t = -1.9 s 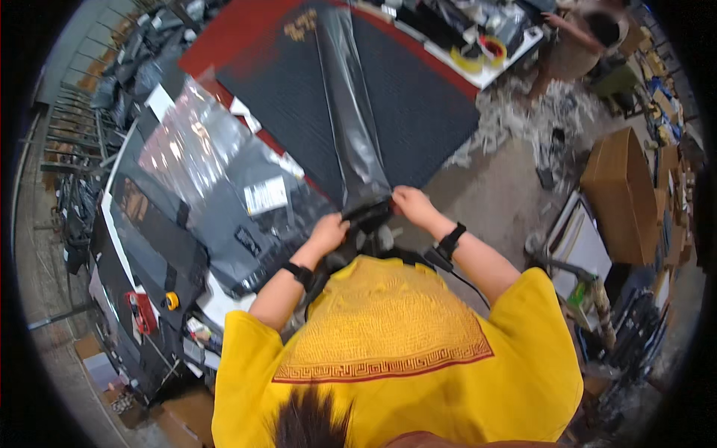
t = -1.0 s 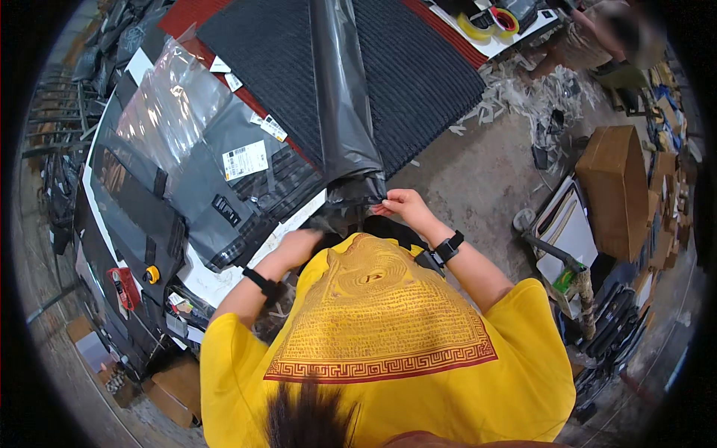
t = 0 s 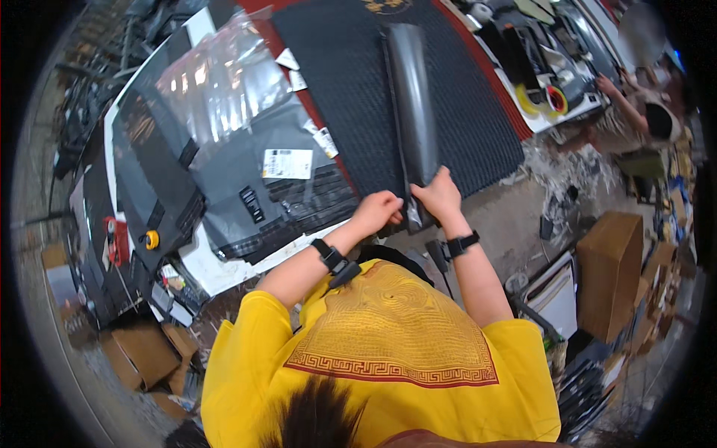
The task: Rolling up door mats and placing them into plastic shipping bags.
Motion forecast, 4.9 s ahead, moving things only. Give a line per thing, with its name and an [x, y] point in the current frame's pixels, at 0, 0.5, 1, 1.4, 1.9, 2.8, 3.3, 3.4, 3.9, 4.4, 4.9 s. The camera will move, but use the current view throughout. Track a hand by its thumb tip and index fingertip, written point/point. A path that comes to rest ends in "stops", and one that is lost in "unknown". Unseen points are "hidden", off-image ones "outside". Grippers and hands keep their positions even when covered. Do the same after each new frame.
white shipping label: [288, 164] [320, 168] [364, 175] [398, 221] [431, 152] [417, 214] hidden hidden hidden hidden hidden
white shipping label: [287, 59] [287, 59] [287, 59] [287, 59] [287, 59] [287, 59] [287, 59] [287, 59] [287, 128] [291, 162] [291, 162]
left hand: [403, 202]/[401, 213] [313, 173]/[323, 163] [378, 207]/[394, 187] [400, 210]/[402, 206] [433, 186]/[443, 174] [418, 172]/[389, 142] [279, 86]/[275, 89] [283, 77]/[276, 78] [284, 146]/[288, 133] [268, 215]/[257, 193] [259, 209]/[259, 207]
right hand: [414, 187]/[439, 175] [402, 198]/[403, 170] [397, 201]/[391, 201] [406, 207]/[402, 207] [437, 199]/[451, 178] [420, 252]/[414, 235] [374, 197]/[385, 165] [380, 224]/[388, 182] [389, 222]/[395, 179] [386, 220]/[390, 174] [406, 209]/[403, 186]

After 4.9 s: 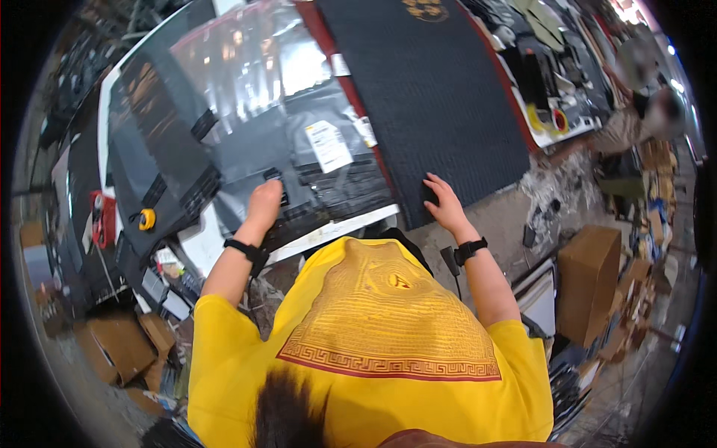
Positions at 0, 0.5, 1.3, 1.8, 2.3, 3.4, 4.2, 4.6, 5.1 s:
dark gray door mat with gold emblem: [426, 95] [426, 95] [420, 91] [416, 101] [419, 118] [421, 137] [425, 134] [419, 117] [446, 147]
small black product tag: [276, 185] [337, 155] [459, 107] [459, 107] [459, 107] hidden hidden hidden hidden
left hand: [276, 194]/[277, 192] [326, 147]/[330, 134] [432, 161]/[436, 144] [421, 198]/[419, 183] [422, 178]/[418, 165] [423, 153]/[420, 128] [429, 160]/[435, 130] [419, 108]/[422, 98] [437, 156]/[435, 137]
right hand: [427, 204]/[425, 182] [495, 190]/[486, 166] [500, 142]/[500, 132] [490, 167]/[492, 154] [477, 159]/[479, 138] [462, 145]/[458, 122] [437, 105]/[433, 83] [436, 91]/[437, 77] [458, 161]/[450, 126]

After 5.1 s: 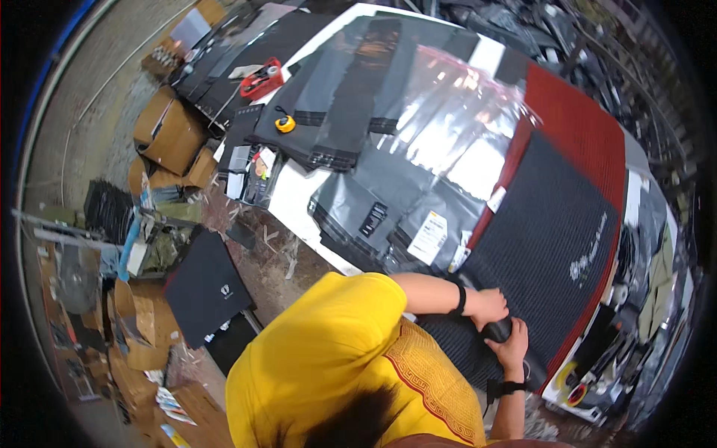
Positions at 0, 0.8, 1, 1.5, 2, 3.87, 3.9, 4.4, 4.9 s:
dark gray door mat with gold emblem: [496, 326] [493, 319] [498, 314] [500, 317] [498, 315] [497, 299] [499, 298] [498, 301] [417, 222]
left hand: [481, 326]/[496, 313] [480, 323]/[498, 308] [477, 314]/[503, 299] [476, 314]/[500, 297] [481, 319]/[501, 304] [252, 195]/[240, 185] [253, 195]/[241, 185] [243, 162]/[233, 152] [247, 153]/[243, 143]
right hand: [487, 343]/[513, 318] [494, 318]/[519, 298] [489, 312]/[516, 295] [491, 308]/[514, 303] [489, 332]/[518, 307] [477, 343]/[512, 341] [477, 342]/[511, 341] [470, 332]/[511, 332] [415, 255]/[436, 232]

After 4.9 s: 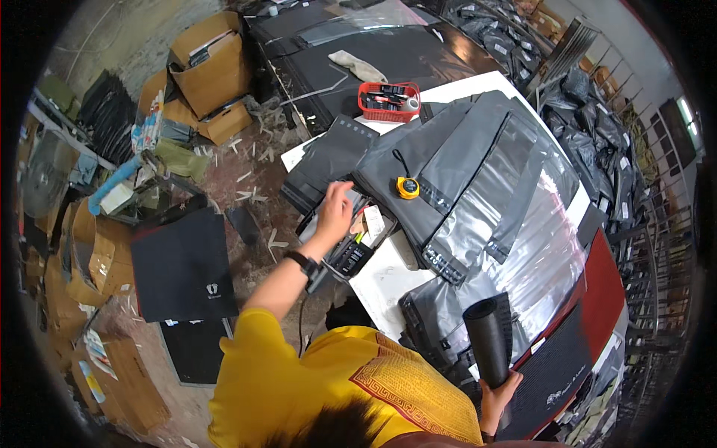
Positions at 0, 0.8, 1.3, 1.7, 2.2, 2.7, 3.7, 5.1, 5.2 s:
dark gray door mat with gold emblem: [493, 358] [409, 400] [400, 394] [385, 417] [397, 437] outside [473, 429] stops
off-white wiping cloth: [357, 66] [357, 66] [297, 56] [242, 191] [384, 283] [393, 256] [495, 437] [525, 349] [489, 388]
left hand: [349, 200]/[351, 184] [363, 82]/[366, 77] [278, 26]/[271, 16] [226, 157]/[246, 152] [394, 259]/[398, 256] [375, 266]/[392, 263] [497, 436]/[498, 442] [511, 372]/[512, 370] [493, 394]/[498, 400]
right hand: [481, 383]/[506, 374] [384, 412]/[412, 418] [375, 410]/[400, 417] [368, 431]/[389, 435] outside outside [472, 422]/[477, 415] [470, 428]/[485, 421] [471, 430]/[485, 423]

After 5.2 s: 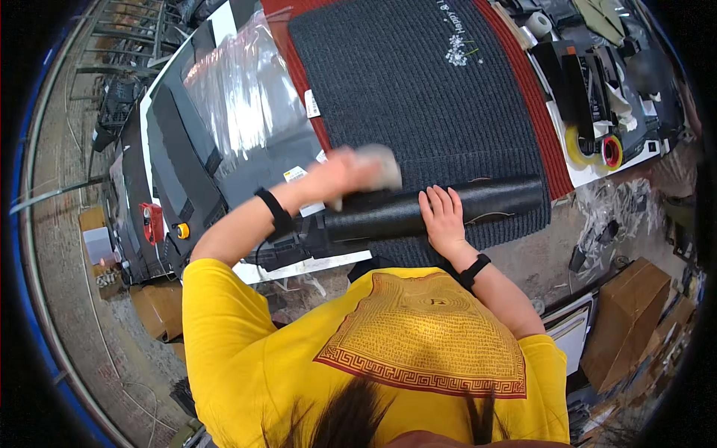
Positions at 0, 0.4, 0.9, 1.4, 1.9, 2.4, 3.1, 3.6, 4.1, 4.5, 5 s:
dark gray door mat with gold emblem: [431, 208] [427, 208] [427, 207] [444, 203] [431, 192] [425, 179] [413, 185] [422, 189] [431, 191] stops
off-white wiping cloth: [375, 169] [408, 172] [487, 161] [500, 78] [315, 168] [450, 84] [523, 67] stops
left hand: [357, 184]/[378, 172] [394, 174]/[406, 169] [466, 159]/[478, 150] [497, 102]/[504, 97] [293, 180]/[310, 173] [459, 78]/[463, 64] [287, 202]/[284, 203] [294, 115]/[285, 112] [296, 108]/[297, 108] [274, 102]/[267, 93] [283, 129]/[282, 104]
right hand: [430, 216]/[423, 194] [424, 218]/[419, 196] [419, 218]/[417, 198] [417, 219]/[413, 198] [424, 201]/[419, 168] [414, 201]/[415, 164] [417, 209]/[435, 183] [415, 204]/[441, 191] [426, 208]/[453, 192] stops

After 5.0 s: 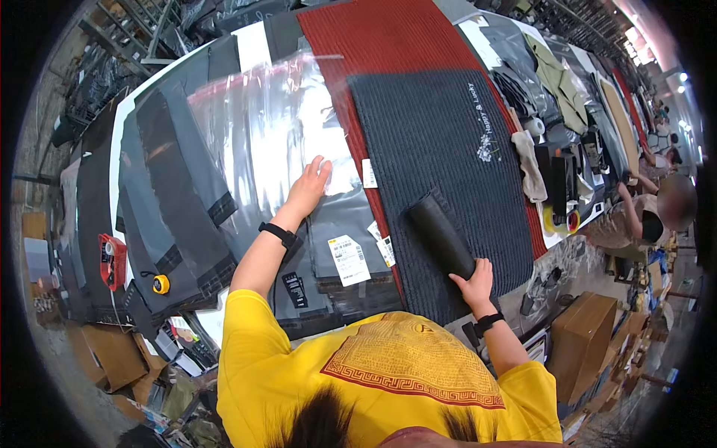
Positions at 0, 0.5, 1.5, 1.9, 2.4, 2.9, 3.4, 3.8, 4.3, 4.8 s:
dark gray door mat with gold emblem: [458, 261] [459, 259] [415, 222] [401, 224] [400, 226] [403, 232] [501, 287] [525, 320] [519, 283] [434, 258]
clear plastic bag: [316, 134] [316, 134] [309, 132] [309, 122] [249, 129] [182, 136] [425, 174] [467, 231] [453, 232] [458, 221]
left hand: [319, 186]/[330, 161] [327, 179]/[331, 162] [327, 179]/[321, 175] [325, 170]/[324, 168] [193, 121]/[193, 121] [134, 128]/[139, 113] [455, 242]/[468, 225] [447, 275]/[469, 251] [425, 246]/[431, 216] [373, 273]/[374, 275]
right hand: [454, 275]/[475, 261] [454, 272]/[476, 260] [415, 237]/[429, 223] [396, 233]/[411, 225] [393, 233]/[404, 233] [396, 231]/[403, 229] [501, 290]/[507, 285] [522, 326]/[526, 322] [514, 303]/[536, 294] [423, 268]/[440, 253]

